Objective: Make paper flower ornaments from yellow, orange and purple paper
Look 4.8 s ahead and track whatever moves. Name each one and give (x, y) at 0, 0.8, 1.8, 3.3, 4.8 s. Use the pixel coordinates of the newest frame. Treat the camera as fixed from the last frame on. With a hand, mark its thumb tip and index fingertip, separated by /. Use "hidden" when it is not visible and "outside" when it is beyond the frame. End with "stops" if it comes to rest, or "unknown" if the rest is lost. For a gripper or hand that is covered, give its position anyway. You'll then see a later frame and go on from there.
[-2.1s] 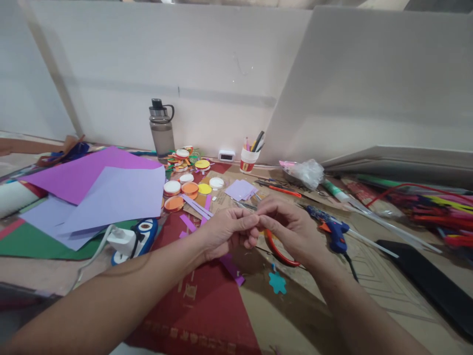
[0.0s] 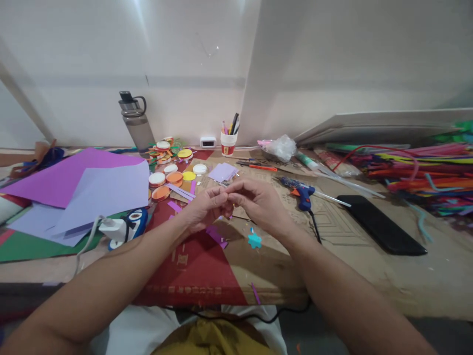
light purple paper strip: (225, 192) (222, 185) (231, 186) (236, 174) (207, 192)
large yellow paper circle: (227, 201) (227, 201) (217, 189) (211, 188) (206, 189)
left hand: (229, 194)/(231, 202) (212, 171)/(209, 179) (214, 183)/(209, 180) (209, 184)/(204, 177) (210, 168)/(210, 171)
right hand: (227, 194)/(223, 195) (235, 183)/(235, 192) (230, 190)/(228, 183) (250, 170)/(250, 169) (214, 217)/(204, 222)

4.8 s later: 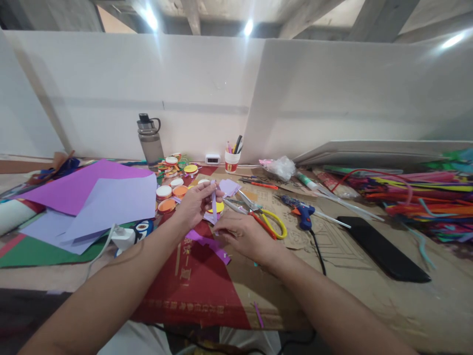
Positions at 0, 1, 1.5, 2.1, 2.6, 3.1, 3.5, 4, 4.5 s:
light purple paper strip: (214, 206) (221, 197) (239, 214) (240, 216) (240, 217) (243, 213) stops
left hand: (218, 185)/(217, 187) (227, 195)/(224, 201) (242, 213)/(242, 211) (240, 207)/(243, 220) (245, 216)/(244, 220) (250, 224)/(248, 223) (251, 226)/(253, 231) (249, 219)/(251, 223) (251, 225)/(251, 227)
right hand: (220, 231)/(211, 236) (228, 216)/(229, 216) (240, 198)/(242, 200) (241, 197)/(247, 196) (239, 198)/(247, 193) (248, 193)/(254, 191) (247, 192)/(253, 190) (246, 194)/(252, 191) (245, 196)/(250, 191)

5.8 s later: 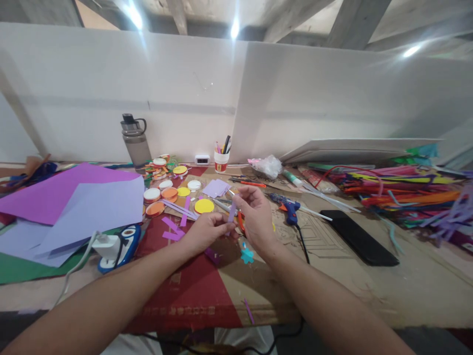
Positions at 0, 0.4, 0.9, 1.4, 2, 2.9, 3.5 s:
light purple paper strip: (232, 212) (232, 209) (232, 201) (220, 193) (210, 197) (210, 198) (206, 197)
left hand: (239, 225)/(237, 232) (236, 220)/(234, 229) (229, 210)/(227, 219) (210, 190)/(208, 191) (201, 184)/(202, 184) (199, 185)/(200, 185) (193, 182)/(196, 183)
right hand: (234, 197)/(239, 191) (238, 193)/(242, 189) (243, 189)/(247, 185) (237, 194)/(239, 188) (220, 210)/(221, 201) (218, 207)/(219, 202) (215, 209)/(218, 204)

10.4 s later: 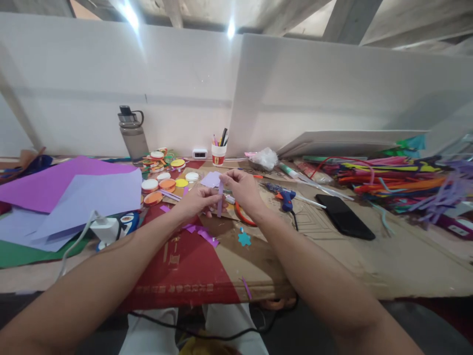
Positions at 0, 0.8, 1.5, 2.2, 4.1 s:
light purple paper strip: (220, 198) (218, 198) (216, 193) (204, 193) (198, 184)
red and yellow scissors: (240, 207) (240, 207) (240, 207) (239, 197) (236, 199)
left hand: (224, 196)/(223, 203) (223, 197)/(219, 204) (222, 189)/(219, 192) (208, 179)/(207, 179) (198, 172)/(199, 176)
right hand: (221, 175)/(222, 181) (220, 178)/(221, 185) (217, 181)/(217, 188) (238, 200)/(243, 198) (228, 197)/(237, 207)

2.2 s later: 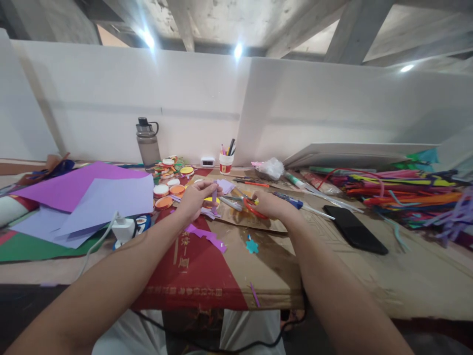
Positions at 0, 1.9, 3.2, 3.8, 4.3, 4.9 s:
light purple paper strip: (214, 198) (208, 189) stops
left hand: (219, 184)/(217, 185) (209, 177)/(209, 182) stops

